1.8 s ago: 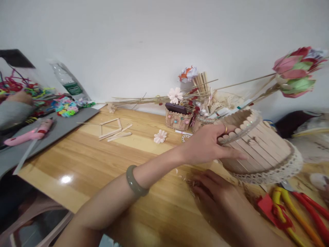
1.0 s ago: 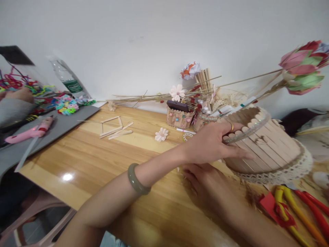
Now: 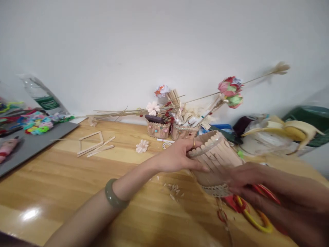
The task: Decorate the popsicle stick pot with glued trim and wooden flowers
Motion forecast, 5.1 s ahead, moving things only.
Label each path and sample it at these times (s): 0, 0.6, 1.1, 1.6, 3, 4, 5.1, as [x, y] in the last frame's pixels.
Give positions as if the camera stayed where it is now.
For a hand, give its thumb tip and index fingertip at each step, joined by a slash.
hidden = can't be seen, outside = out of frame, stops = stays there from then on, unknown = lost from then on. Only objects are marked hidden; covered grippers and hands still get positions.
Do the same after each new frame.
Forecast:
popsicle stick pot with lace trim: [215, 163] [219, 167] [218, 166] [220, 167] [220, 170] [225, 170] [211, 164]
small wooden petal piece: hidden [221, 158] [223, 158] [225, 158] [224, 164] [226, 165] hidden
left hand: [212, 174]/[212, 161] [214, 176]/[213, 163] [215, 178]/[213, 163] [216, 179]/[211, 165] [218, 183]/[215, 168] [220, 183]/[217, 167] [207, 157]/[206, 154]

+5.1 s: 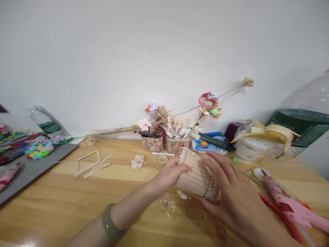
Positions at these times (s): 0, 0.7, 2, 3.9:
popsicle stick pot with lace trim: [198, 175] [199, 174] [207, 187] [201, 183]
left hand: [193, 168]/[193, 165] [196, 172]/[200, 165] [198, 185]/[195, 180] [183, 158]/[202, 168]
right hand: [201, 188]/[201, 163] [199, 187]/[197, 174] [200, 177]/[205, 183] [222, 177]/[218, 173]

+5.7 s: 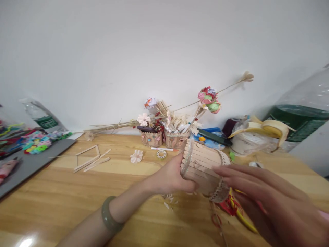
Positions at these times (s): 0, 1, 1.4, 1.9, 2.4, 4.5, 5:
popsicle stick pot with lace trim: [205, 170] [213, 180] [213, 180] [210, 170] [207, 166] [188, 154] [190, 156]
left hand: [198, 190]/[204, 160] [205, 206]/[213, 162] [205, 210]/[221, 174] [223, 199]/[226, 159] [227, 198]/[233, 165] [202, 173]/[209, 163] [203, 175]/[209, 163]

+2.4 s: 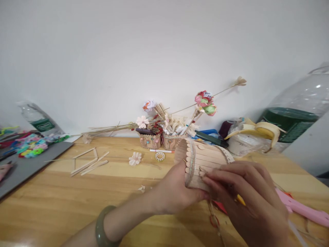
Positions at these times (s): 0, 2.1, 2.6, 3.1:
popsicle stick pot with lace trim: [204, 167] [186, 155] [188, 157] [195, 156]
left hand: [223, 197]/[228, 165] [199, 173]/[206, 164] [200, 175]/[206, 164] [204, 175]/[197, 150]
right hand: [209, 175]/[210, 178] [202, 172]/[199, 176] [200, 180]/[195, 187] [235, 182]/[224, 180]

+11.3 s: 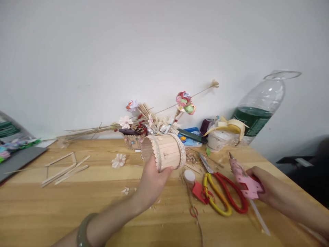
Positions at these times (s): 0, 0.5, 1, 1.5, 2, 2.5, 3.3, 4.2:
popsicle stick pot with lace trim: [164, 152] [163, 149] [163, 148] [159, 144] [159, 143] [159, 144] [156, 141] [169, 151]
left hand: [173, 164]/[168, 151] [171, 162]/[167, 145] [168, 157]/[166, 142] [165, 153]/[165, 140] [164, 151]/[163, 138] [164, 151]/[163, 139] [160, 147]/[158, 135] [173, 165]/[170, 145]

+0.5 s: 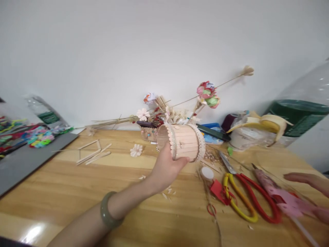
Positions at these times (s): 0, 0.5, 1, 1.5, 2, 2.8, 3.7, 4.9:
popsicle stick pot with lace trim: [181, 143] [182, 142] [178, 138] [177, 137] [177, 137] [175, 134] [189, 145] [205, 164]
left hand: [191, 157]/[186, 139] [188, 152]/[185, 136] [184, 147]/[185, 133] [184, 145]/[182, 132] [184, 145]/[182, 133] [180, 140]/[177, 128] [193, 160]/[190, 139] [204, 185]/[204, 150]

